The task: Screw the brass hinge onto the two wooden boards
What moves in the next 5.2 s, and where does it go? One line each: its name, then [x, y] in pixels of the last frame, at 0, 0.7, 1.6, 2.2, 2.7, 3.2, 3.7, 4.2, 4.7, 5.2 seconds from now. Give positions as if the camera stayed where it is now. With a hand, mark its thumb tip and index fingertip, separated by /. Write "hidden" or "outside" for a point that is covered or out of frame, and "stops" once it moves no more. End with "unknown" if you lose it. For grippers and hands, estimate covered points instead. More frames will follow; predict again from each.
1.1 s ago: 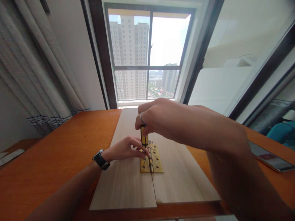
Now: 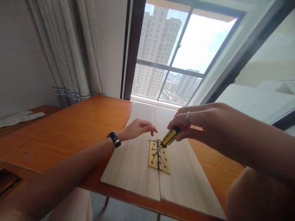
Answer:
yellow and black screwdriver: [167, 141] [161, 139] [166, 138] [165, 140] [163, 137] [163, 136] [166, 143] [162, 138] [165, 139] [163, 136]
left hand: [157, 128]/[157, 134] [165, 155]/[163, 153] [165, 152]/[167, 150] [165, 153]/[166, 153] [163, 150]/[164, 150] [163, 150]/[162, 151] [164, 156]/[163, 154] [161, 156]/[159, 152] stops
right hand: [171, 133]/[167, 134] [160, 129]/[167, 130] [175, 132]/[165, 121] [171, 136]/[163, 124] [166, 133]/[159, 121] [159, 133]/[158, 122] [169, 149]/[165, 136] [159, 143]/[162, 133] [173, 145]/[164, 136] [162, 141]/[163, 133]

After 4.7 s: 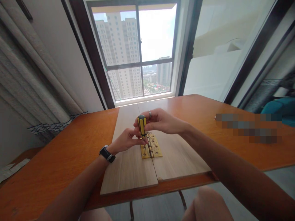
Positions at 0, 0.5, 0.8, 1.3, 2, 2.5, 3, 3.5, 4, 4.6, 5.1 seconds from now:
yellow and black screwdriver: [143, 130] [141, 128] [146, 124] [157, 119] [154, 125] [158, 118] [156, 119] [154, 114] [146, 117] [142, 123] [141, 123]
small metal screw: hidden hidden hidden hidden [141, 135] [136, 137] [143, 152] stops
left hand: [147, 145]/[146, 141] [149, 144]/[146, 143] [143, 132]/[146, 135] [143, 137]/[146, 136] [139, 134]/[144, 136] [137, 136]/[139, 132] [143, 152]/[144, 152] [144, 152]/[146, 154] [145, 154]/[143, 142] [145, 154]/[145, 144] [145, 154]/[145, 146]
right hand: [144, 132]/[136, 129] [136, 133]/[137, 126] [147, 118]/[143, 111] [150, 111]/[148, 113] [144, 116]/[140, 119] [150, 108]/[147, 109] [148, 109]/[144, 109] [150, 103]/[145, 104] [146, 106]/[141, 105] [143, 114]/[135, 111] [142, 116]/[136, 114]

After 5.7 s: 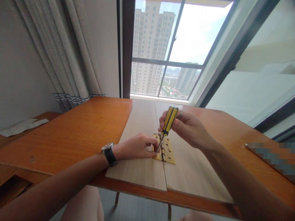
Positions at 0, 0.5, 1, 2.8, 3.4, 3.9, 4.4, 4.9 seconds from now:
left hand: [156, 155]/[157, 155] [158, 157]/[157, 156] [160, 154]/[160, 158] [161, 151]/[161, 156] stops
right hand: [171, 122]/[162, 120] [167, 129]/[169, 121] [168, 126]/[162, 100] [164, 119]/[157, 119] [169, 127]/[173, 122] [173, 121]/[166, 121] [171, 118]/[158, 116] [169, 121]/[159, 113]

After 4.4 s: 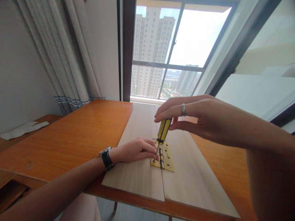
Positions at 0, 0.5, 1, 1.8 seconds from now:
left hand: [159, 157]/[160, 164] [159, 159]/[159, 164] [159, 157]/[159, 165] [161, 160]/[162, 157]
right hand: [168, 125]/[155, 123] [166, 129]/[156, 120] [161, 137]/[164, 125] [159, 145]/[162, 131]

